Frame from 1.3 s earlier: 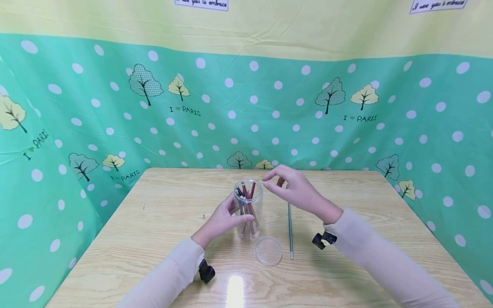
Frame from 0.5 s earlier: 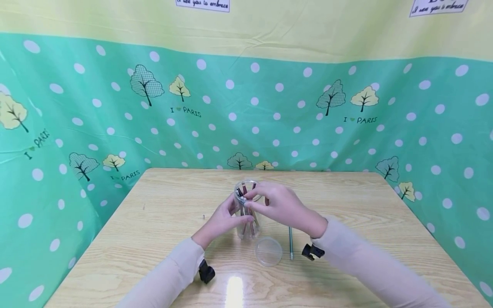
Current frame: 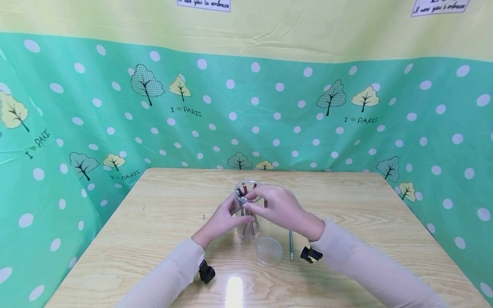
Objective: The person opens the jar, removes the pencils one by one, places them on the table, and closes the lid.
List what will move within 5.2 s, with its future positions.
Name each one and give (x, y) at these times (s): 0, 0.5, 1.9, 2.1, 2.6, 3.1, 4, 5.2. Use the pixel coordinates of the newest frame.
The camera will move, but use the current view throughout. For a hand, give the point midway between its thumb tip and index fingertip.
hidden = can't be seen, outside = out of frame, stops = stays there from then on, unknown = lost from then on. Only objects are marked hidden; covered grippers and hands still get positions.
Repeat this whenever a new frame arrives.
teal pencil: hidden hidden hidden hidden hidden hidden (247, 214) (257, 190)
right hand: (242, 205) (242, 204) (241, 202) (241, 203) (241, 202) (241, 202) (241, 200) (266, 163)

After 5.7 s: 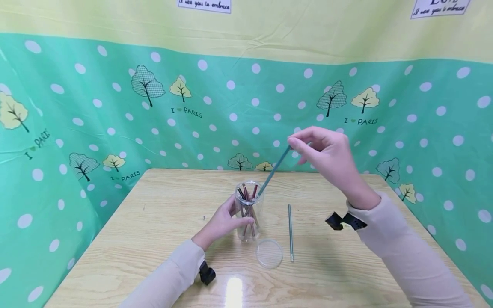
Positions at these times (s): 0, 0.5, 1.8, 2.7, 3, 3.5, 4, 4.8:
teal pencil: (273, 173) (290, 170) (296, 212) (295, 231) stops
right hand: (288, 143) (305, 133) (295, 177) (292, 201) (291, 204) (289, 206) (289, 205) (287, 194)

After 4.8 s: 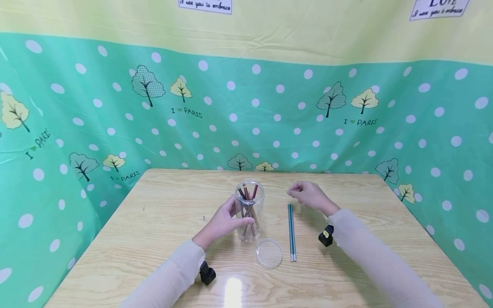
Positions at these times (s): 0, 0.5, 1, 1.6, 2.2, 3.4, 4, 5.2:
dark green-black pencil: hidden hidden hidden hidden hidden (249, 212) (250, 206) (269, 181)
right hand: (287, 194) (281, 183) (268, 188) (254, 201) (247, 207) (251, 198) (260, 185) (286, 161)

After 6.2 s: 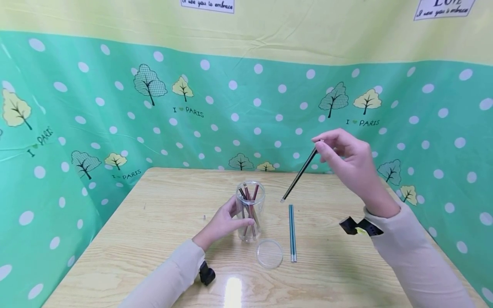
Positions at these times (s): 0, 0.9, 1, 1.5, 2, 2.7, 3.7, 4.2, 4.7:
dark green-black pencil: (300, 175) (300, 198) (300, 200) (300, 217) (300, 230) (298, 235) stops
right hand: (316, 145) (307, 160) (306, 164) (301, 180) (297, 195) (294, 204) (291, 207) (291, 206) (292, 200)

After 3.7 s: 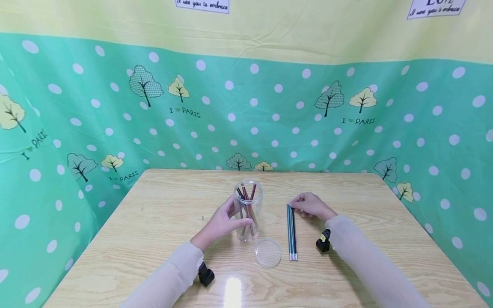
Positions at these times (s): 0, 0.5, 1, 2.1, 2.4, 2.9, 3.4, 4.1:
right hand: (289, 206) (289, 205) (290, 199) (274, 184) (268, 184) (251, 195) (239, 202) (238, 204)

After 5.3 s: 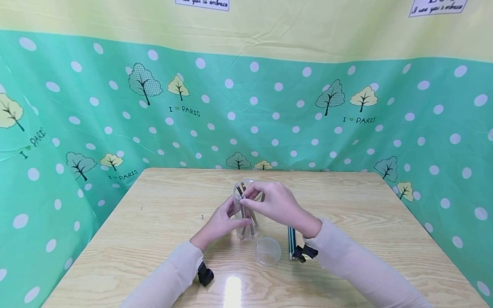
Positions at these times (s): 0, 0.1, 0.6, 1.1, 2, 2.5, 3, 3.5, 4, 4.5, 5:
dark navy pencil: (244, 216) (244, 215) (246, 209) (251, 205) (265, 185) (275, 174) (283, 167) (290, 172) (296, 178) (299, 188) (301, 205)
right hand: (239, 202) (239, 201) (247, 189) (257, 180) (281, 159) (296, 148) (306, 142) (309, 142) (310, 149) (310, 157) (308, 169)

